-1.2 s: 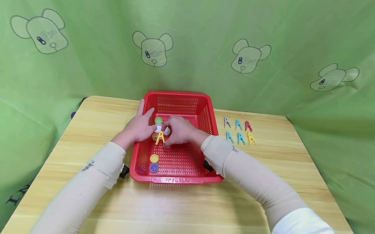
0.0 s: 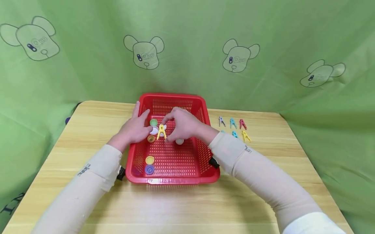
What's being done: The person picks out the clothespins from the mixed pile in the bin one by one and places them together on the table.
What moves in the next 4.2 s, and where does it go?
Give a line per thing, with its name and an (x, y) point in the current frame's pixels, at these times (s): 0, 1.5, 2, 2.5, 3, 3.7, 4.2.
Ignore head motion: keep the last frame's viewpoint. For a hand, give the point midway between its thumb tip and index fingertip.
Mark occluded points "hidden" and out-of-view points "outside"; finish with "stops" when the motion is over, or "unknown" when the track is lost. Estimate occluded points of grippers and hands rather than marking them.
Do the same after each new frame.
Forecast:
yellow clothespin: (162, 132) (202, 122) (214, 125) (223, 129) (231, 136) (237, 145) (238, 150)
right hand: (173, 133) (213, 124) (225, 127) (233, 132) (241, 137) (247, 146) (249, 150)

